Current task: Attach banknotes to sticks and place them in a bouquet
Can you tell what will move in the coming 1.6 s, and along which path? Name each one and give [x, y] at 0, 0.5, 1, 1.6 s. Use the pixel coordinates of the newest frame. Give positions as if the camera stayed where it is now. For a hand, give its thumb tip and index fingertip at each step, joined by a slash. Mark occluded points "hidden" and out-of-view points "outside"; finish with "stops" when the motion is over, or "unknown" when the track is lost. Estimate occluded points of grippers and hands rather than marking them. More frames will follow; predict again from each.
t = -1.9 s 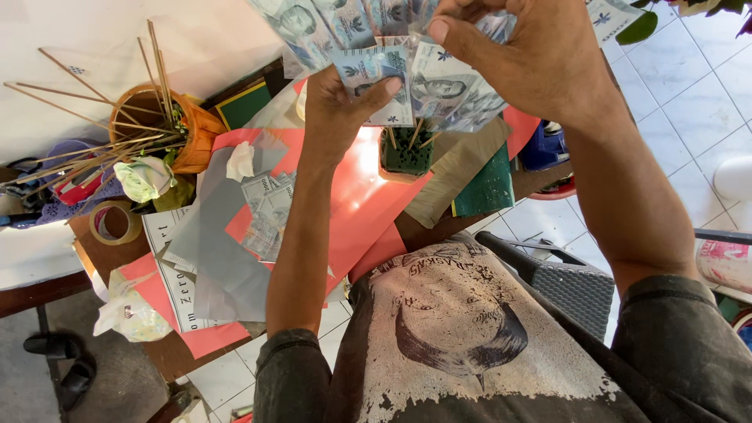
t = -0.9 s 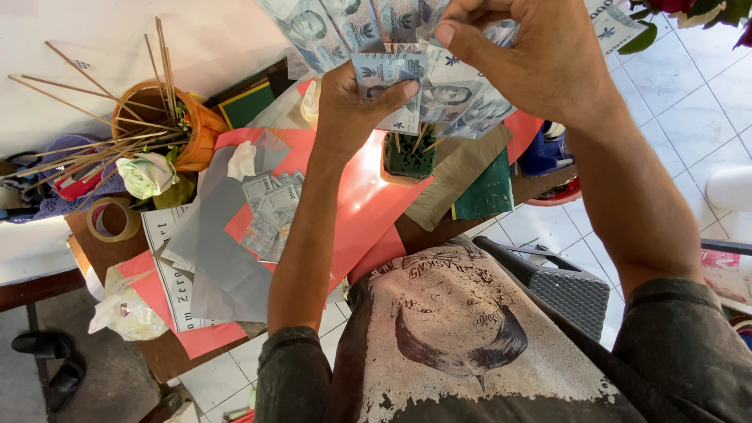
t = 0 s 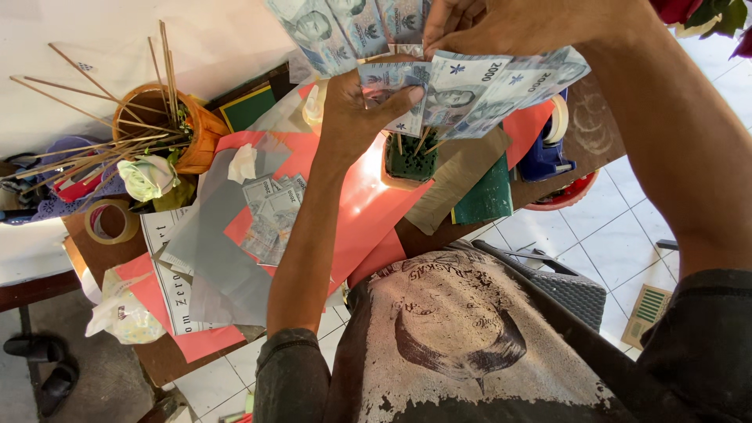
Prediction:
left hand: [423, 90]/[420, 64] [417, 90]/[419, 76] [416, 90]/[411, 81] [416, 85]/[410, 70]
right hand: [427, 51]/[427, 53] [427, 63]/[427, 71] [428, 59]/[430, 65] [426, 69]/[427, 57]

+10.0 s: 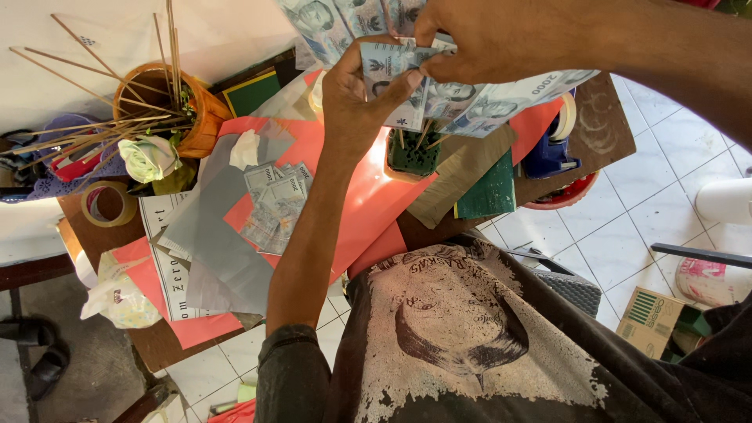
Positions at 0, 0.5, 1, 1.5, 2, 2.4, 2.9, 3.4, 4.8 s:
right hand: [424, 71]/[432, 48] [418, 71]/[444, 54] [457, 61]/[478, 49] [455, 60]/[479, 47] [559, 81]/[572, 58] [591, 144]/[585, 141] [570, 150]/[573, 157] [578, 153]/[578, 159] [570, 173]/[570, 177]

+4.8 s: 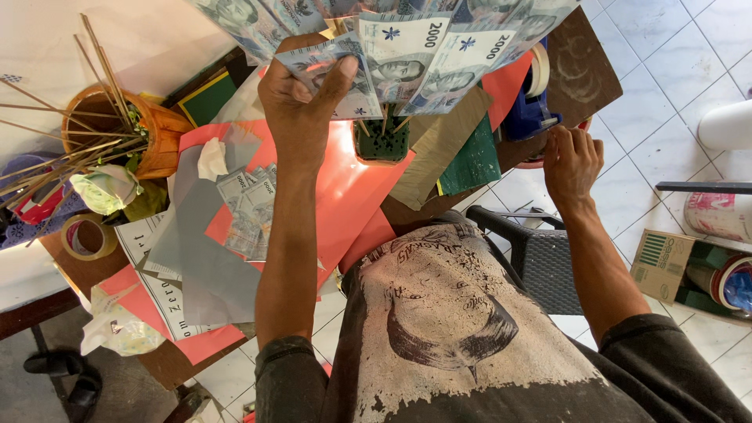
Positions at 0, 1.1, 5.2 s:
left hand: [349, 64]/[331, 44] [350, 66]/[334, 42] [358, 84]/[339, 46]
right hand: [553, 131]/[553, 135] [560, 128]/[552, 141] [398, 76]/[403, 19]

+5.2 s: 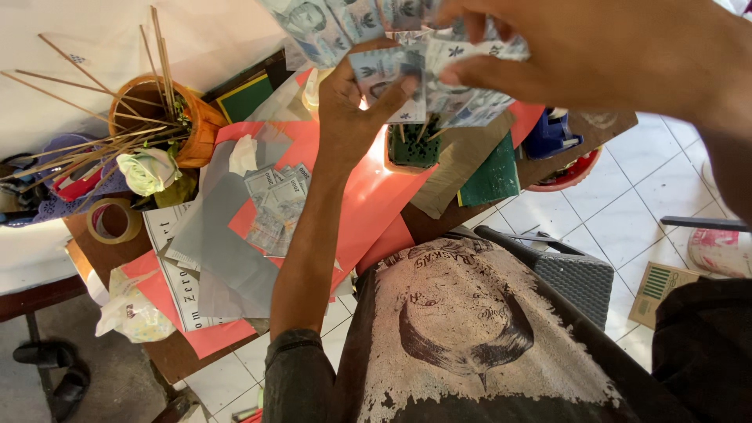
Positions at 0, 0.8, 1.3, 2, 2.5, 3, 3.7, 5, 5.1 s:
2000 rupiah banknote in plastic sleeve: hidden hidden [299, 201] [282, 209] [274, 226] [267, 219] [280, 198] [294, 214] [294, 214]
thin wooden stick: hidden hidden hidden hidden hidden hidden [288, 201] [344, 192] [336, 188]
left hand: [413, 82]/[399, 48] [318, 154]/[312, 147] [304, 214]/[277, 202] [268, 220]/[267, 217] [243, 238]/[250, 235] [259, 237]/[236, 230] [272, 213]/[262, 200] [293, 220]/[294, 213] [293, 217]/[298, 213]
right hand: [456, 75]/[464, 26] [438, 215]/[440, 212] [329, 213]/[336, 209] [319, 218]/[319, 212] [218, 158]/[229, 163] [128, 115]/[133, 120] [319, 205]/[332, 198] [342, 210]/[341, 225] [338, 205]/[339, 223]

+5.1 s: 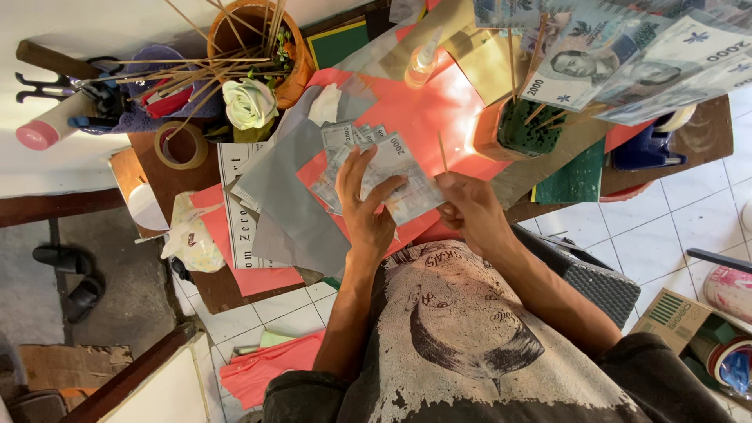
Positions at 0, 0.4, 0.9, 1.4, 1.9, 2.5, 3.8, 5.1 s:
2000 rupiah banknote in plastic sleeve: [399, 179] [395, 158] [391, 141] [381, 128] [390, 139] [414, 127] [480, 179] [555, 166]
thin wooden stick: [444, 160] [447, 167] [416, 179] [411, 172] [413, 172] [445, 167] [495, 201] [544, 198]
left hand: [394, 181]/[404, 178] [404, 191]/[407, 188] [403, 177]/[399, 163] [392, 166]/[386, 151] [406, 173]/[398, 162] [439, 156]/[425, 141] [501, 193]/[488, 195] [560, 196]/[539, 198]
right hand: [443, 178]/[436, 196] [432, 181]/[429, 183] [431, 191]/[423, 195] [428, 193]/[427, 195] [432, 195]/[432, 197] [475, 211]/[477, 208] [692, 168]/[691, 169] [602, 212]/[609, 193]

